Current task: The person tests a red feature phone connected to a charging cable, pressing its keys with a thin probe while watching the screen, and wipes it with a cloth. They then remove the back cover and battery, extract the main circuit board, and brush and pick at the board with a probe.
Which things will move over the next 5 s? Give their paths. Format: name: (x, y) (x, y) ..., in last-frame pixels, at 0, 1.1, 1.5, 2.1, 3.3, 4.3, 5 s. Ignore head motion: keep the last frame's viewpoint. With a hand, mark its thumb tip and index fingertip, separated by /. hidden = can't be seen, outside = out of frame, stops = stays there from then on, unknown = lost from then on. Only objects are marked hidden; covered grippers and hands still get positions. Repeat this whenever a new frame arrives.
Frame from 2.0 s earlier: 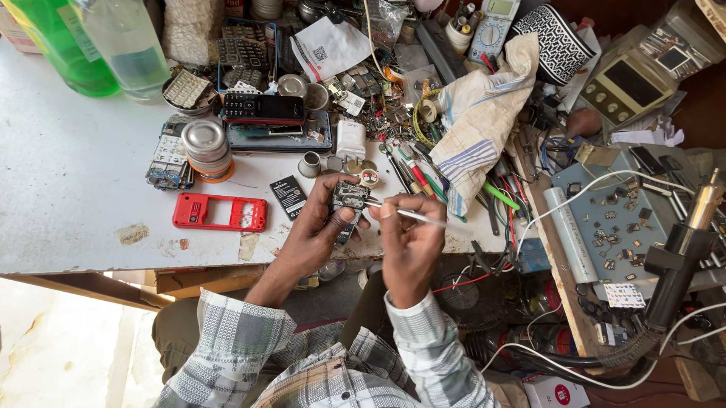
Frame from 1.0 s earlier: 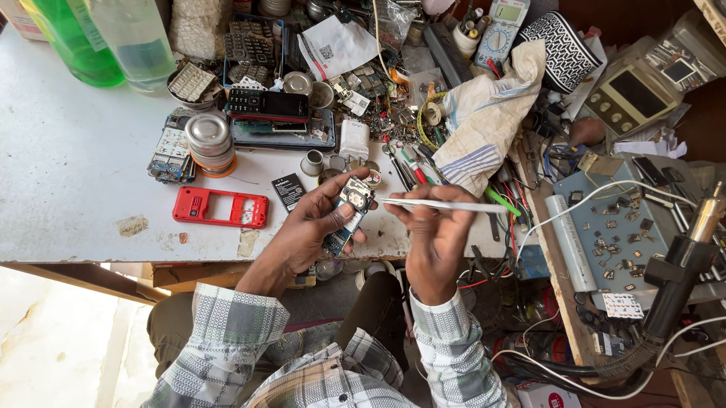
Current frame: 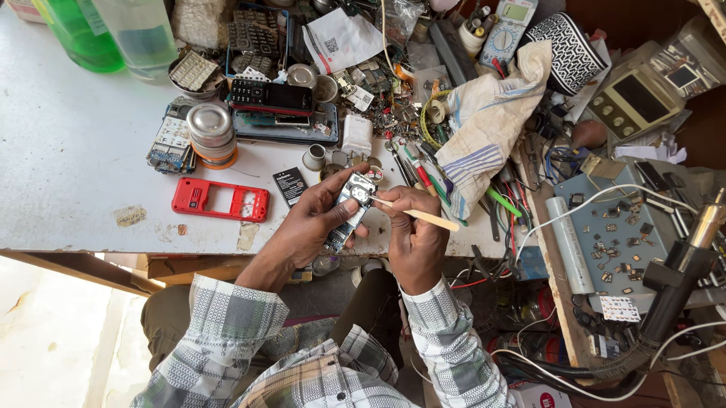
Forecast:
left hand: (359, 203)/(366, 166) (366, 210)/(367, 167) (370, 216)/(367, 166) (371, 218)/(367, 166) (365, 215)/(359, 157) stops
right hand: (390, 203)/(400, 199) (400, 211)/(409, 205) (403, 213)/(414, 207) (402, 213)/(410, 207) (375, 214)/(373, 190) (388, 209)/(387, 196) (367, 209)/(387, 188)

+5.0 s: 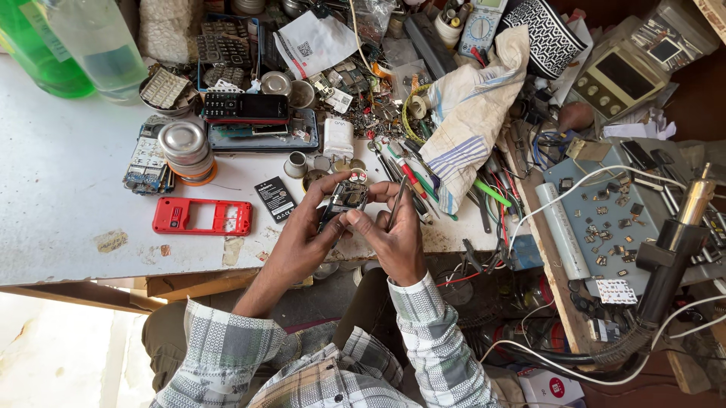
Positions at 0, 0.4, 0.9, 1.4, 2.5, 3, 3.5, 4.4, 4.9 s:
right hand: (354, 212)/(373, 189) (365, 209)/(374, 188) (360, 218)/(369, 209) (360, 217)/(362, 211) (361, 220)/(369, 209) (362, 209)/(374, 198) (362, 203)/(359, 198) stops

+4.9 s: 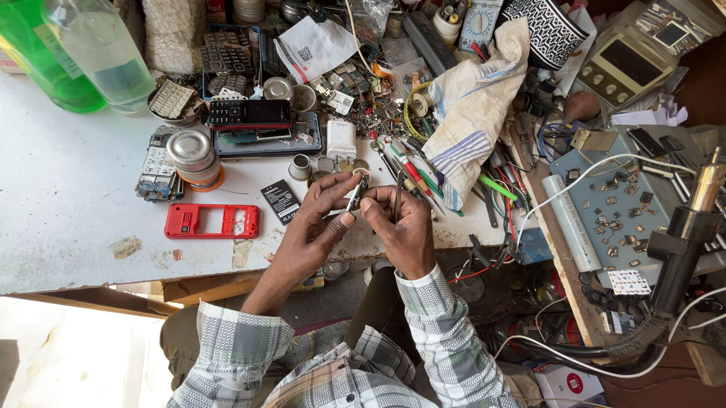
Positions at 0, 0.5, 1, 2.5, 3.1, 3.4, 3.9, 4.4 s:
left hand: (354, 218)/(359, 178) (354, 218)/(358, 178) (354, 218)/(361, 178) (353, 222)/(362, 182) (354, 222)/(361, 182) (355, 223)/(361, 181) (361, 215)/(321, 158) (362, 214)/(316, 164)
right hand: (367, 203)/(364, 202) (366, 202)/(364, 200) (366, 203)/(364, 203) (367, 204)/(364, 206) (369, 202)/(369, 203) (370, 202)/(372, 203) (372, 205)/(382, 182) (372, 200)/(384, 177)

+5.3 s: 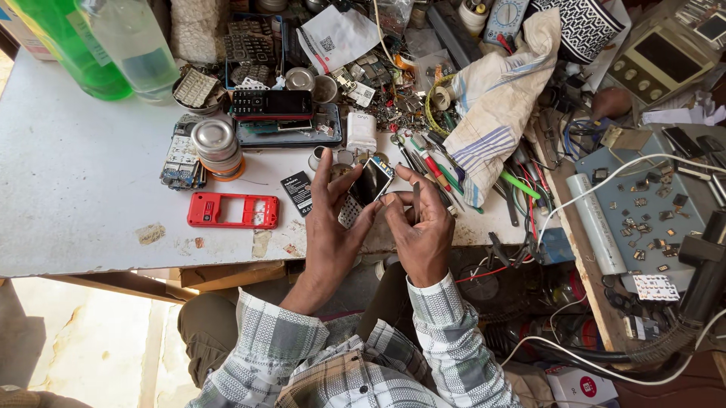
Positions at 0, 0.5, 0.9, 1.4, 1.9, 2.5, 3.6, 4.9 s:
blue phone circuit board with screen: (363, 192) (364, 191) (371, 188) (366, 209) (362, 211) (361, 210) (362, 210) (364, 204)
metal tweezers: (416, 204) (399, 208) hidden hidden hidden (395, 226) (393, 233) hidden
left hand: (376, 209)/(325, 153) (372, 211)/(326, 155) (367, 209)/(342, 155) (353, 207)/(364, 186) (349, 202)/(363, 185) (354, 202)/(366, 174) (355, 205)/(368, 174) (358, 208)/(367, 172)
right hand: (390, 198)/(400, 169) (385, 199)/(397, 166) (402, 198)/(419, 167) (371, 206)/(391, 166) (379, 210)/(376, 187) (374, 210)/(396, 173) (375, 205)/(385, 188) (373, 203)/(393, 179)

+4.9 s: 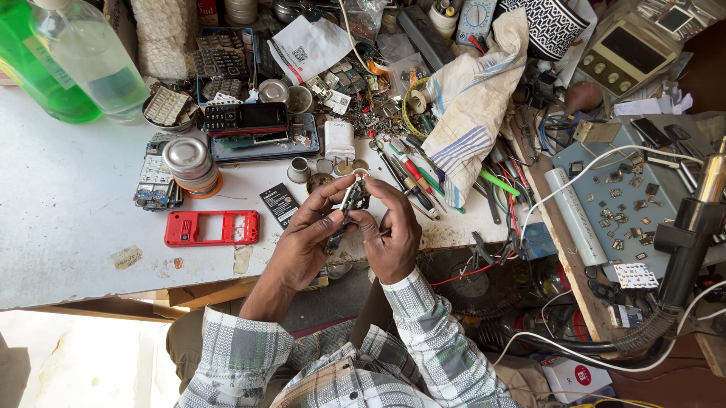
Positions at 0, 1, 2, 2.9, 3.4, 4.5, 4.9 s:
metal tweezers: hidden hidden (456, 204) (474, 204) (488, 197) (404, 222) (404, 222)
small black plastic phone part: (357, 197) (356, 191) hidden hidden hidden hidden (453, 194)
left hand: (340, 216)/(347, 180) (334, 208)/(343, 171) (326, 200)/(343, 175) (330, 203)/(349, 178) stops
right hand: (355, 210)/(373, 185) (372, 205)/(391, 171) (442, 205)/(452, 189) (456, 209)/(467, 191) (465, 195)/(481, 189) (451, 215)/(474, 190) (475, 199)/(455, 184)

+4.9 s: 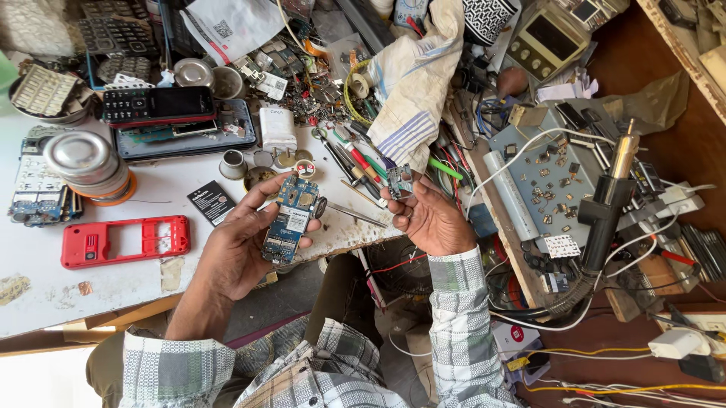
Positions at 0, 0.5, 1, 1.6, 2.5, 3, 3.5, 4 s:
blue phone circuit board with screen: (289, 220) (285, 217) (265, 200) (280, 210) (295, 212) (296, 209) stops
small black plastic phone part: (400, 181) (460, 167) (313, 223) hidden hidden hidden hidden hidden
left hand: (272, 203)/(292, 173) (267, 202)/(283, 171) (241, 193)/(252, 154) (262, 194)/(281, 161) (285, 204)/(298, 169) (306, 220)/(300, 170) (308, 220)/(304, 173) (307, 220)/(304, 175)
right hand: (422, 185)/(402, 171) (456, 181)/(478, 159) (321, 239)/(325, 199) (374, 173)/(397, 144) (334, 205)/(331, 178) (333, 202)/(331, 172) (315, 205)/(316, 170) (317, 206)/(314, 172)

